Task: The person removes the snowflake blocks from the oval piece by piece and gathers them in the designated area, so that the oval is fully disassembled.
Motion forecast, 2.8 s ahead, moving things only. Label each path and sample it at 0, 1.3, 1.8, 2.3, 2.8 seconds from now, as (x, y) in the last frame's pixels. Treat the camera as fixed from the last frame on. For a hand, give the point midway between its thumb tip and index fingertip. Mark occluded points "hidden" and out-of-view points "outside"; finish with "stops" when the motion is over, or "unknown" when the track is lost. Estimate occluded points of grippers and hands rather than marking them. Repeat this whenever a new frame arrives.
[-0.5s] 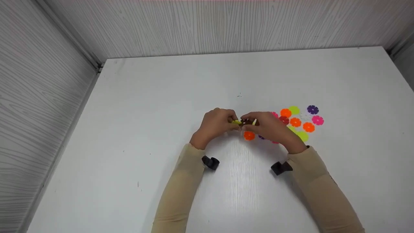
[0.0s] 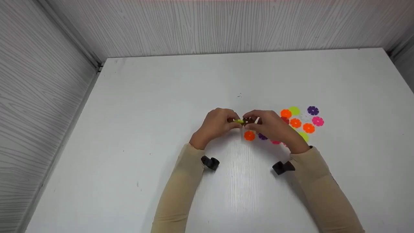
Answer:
yellow snowflake block: (239, 121) (237, 115) (245, 112) stops
brown snowflake block: (248, 121) (265, 119) (268, 136) (265, 146) (263, 147)
left hand: (238, 122) (236, 113) (243, 109) (243, 110) (240, 112)
right hand: (240, 120) (261, 118) (266, 133) (263, 141) (262, 143)

